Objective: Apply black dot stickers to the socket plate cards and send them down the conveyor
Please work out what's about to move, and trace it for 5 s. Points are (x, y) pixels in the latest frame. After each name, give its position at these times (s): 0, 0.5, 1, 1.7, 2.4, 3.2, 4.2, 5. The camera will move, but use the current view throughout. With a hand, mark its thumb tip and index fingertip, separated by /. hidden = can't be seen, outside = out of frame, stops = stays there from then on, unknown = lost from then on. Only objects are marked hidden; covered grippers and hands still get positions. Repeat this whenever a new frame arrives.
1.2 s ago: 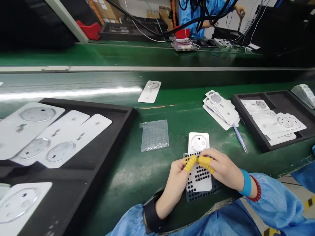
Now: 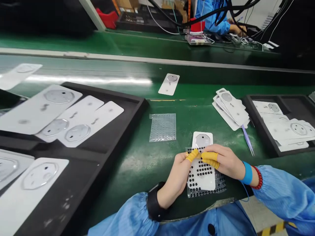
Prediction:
clear sheet of black dot stickers: (206, 172) (204, 172) (204, 171) (204, 171) (210, 153) (200, 132) stops
white socket plate card: (203, 161) (202, 160) (202, 161) (201, 158) (189, 141) (192, 150) (200, 157) (201, 157)
left hand: (202, 156)/(199, 159) (203, 158)/(198, 167) (198, 163)/(198, 164) (202, 158)/(201, 159) (191, 148)/(181, 134) (188, 158)/(182, 145) (195, 177)/(192, 150) (198, 178)/(191, 150)
right hand: (207, 162)/(202, 159) (209, 159)/(205, 165) (206, 157)/(201, 159) (210, 165)/(201, 164) (216, 146)/(215, 147) (211, 138)/(211, 136) (205, 147)/(211, 128) (204, 145)/(209, 128)

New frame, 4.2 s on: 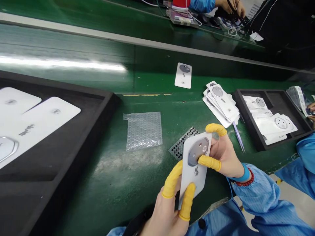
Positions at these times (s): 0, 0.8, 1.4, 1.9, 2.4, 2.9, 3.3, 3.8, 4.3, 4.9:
clear sheet of black dot stickers: (185, 144) (185, 144) (185, 144) (185, 144) (185, 144) (185, 144) (185, 144) (185, 144) (185, 144) (199, 164)
white socket plate card: (195, 169) (197, 169) (187, 179) (186, 179) (188, 181) (185, 180) (187, 182) (185, 183) (167, 165) (186, 183)
left hand: (190, 190)/(185, 161) (193, 190)/(183, 161) (187, 174)/(183, 156) (190, 170)/(182, 159) (190, 168)/(179, 152) (192, 169)/(179, 156) (191, 168)/(180, 152) (192, 167)/(180, 156) (169, 151)/(153, 134) (196, 162)/(191, 166)
right hand: (202, 160)/(206, 133) (200, 156)/(204, 133) (191, 164)/(191, 142) (192, 166)/(187, 147) (192, 162)/(188, 142) (190, 167)/(183, 147) (190, 162)/(185, 143) (189, 165)/(183, 145) (200, 155)/(199, 136) (212, 153)/(205, 149)

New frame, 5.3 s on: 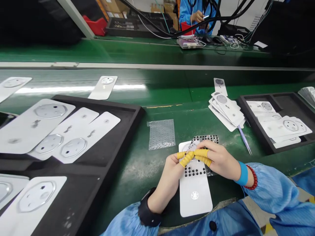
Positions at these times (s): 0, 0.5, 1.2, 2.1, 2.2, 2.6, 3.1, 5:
clear sheet of black dot stickers: (202, 156) (198, 156) (216, 154) stops
white socket plate card: (194, 178) (194, 175) (196, 174) (198, 181) (199, 184) (198, 183) (195, 179) (273, 123)
left hand: (200, 157)/(197, 158) (195, 157)/(194, 158) (195, 170)/(194, 171) (200, 175)/(200, 179) (200, 175)/(199, 181) (204, 175)/(200, 176) (196, 167)/(196, 159) unknown
right hand: (200, 157)/(194, 159) (200, 156)/(196, 159) (195, 158)/(193, 158) (197, 159)/(194, 145) (197, 159)/(194, 145) (197, 157)/(193, 144) (196, 158)/(191, 148) (290, 119)/(286, 113)

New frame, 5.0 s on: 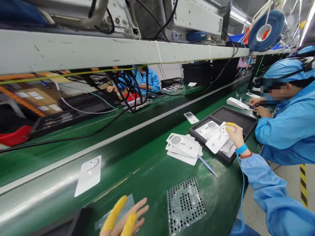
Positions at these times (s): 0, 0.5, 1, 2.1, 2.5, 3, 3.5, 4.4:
clear sheet of black dot stickers: (186, 205) hidden hidden (188, 207) (182, 213) (186, 209) (181, 208) (183, 189)
white socket plate card: (191, 117) (191, 117) (189, 118) outside outside outside outside outside

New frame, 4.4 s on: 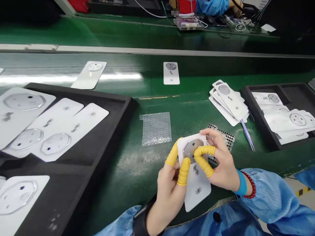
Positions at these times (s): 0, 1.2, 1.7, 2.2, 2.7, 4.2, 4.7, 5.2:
clear sheet of black dot stickers: (221, 142) (221, 142) (221, 142) (221, 142) (221, 148) (221, 161) stops
white socket plate card: (195, 172) (197, 172) (197, 172) (195, 169) (179, 159) (198, 161) (201, 169) (204, 173)
left hand: (189, 162)/(186, 143) (192, 165)/(187, 146) (197, 161)/(186, 143) (199, 158)/(186, 142) (183, 143)/(176, 135) (194, 163)/(194, 153) (199, 174)/(203, 166) (200, 181)/(203, 172)
right hand: (197, 158)/(195, 158) (197, 166)/(209, 144) (197, 166)/(207, 145) (198, 156)/(203, 144) (225, 140)/(222, 139) (205, 148)/(205, 149) (198, 155)/(198, 154) (203, 161)/(204, 141)

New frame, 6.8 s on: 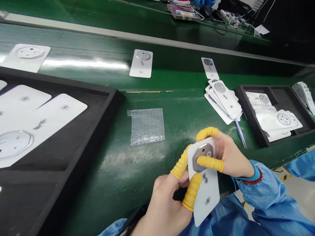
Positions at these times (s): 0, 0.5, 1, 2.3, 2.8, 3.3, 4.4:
clear sheet of black dot stickers: (217, 160) (217, 160) (217, 160) (217, 160) (217, 160) (218, 148) (206, 161)
white socket plate card: (204, 180) (205, 184) (198, 181) (278, 123) stops
white socket plate card: (210, 68) (210, 68) (210, 68) (210, 68) (234, 60) hidden (206, 171)
left hand: (199, 183)/(204, 180) (201, 179)/(204, 167) (197, 168)/(199, 157) (213, 74)/(212, 67) (222, 58)/(219, 55) unknown
right hand: (197, 164)/(198, 143) (199, 161)/(199, 139) (200, 153)/(196, 139) (257, 119)/(259, 113) unknown

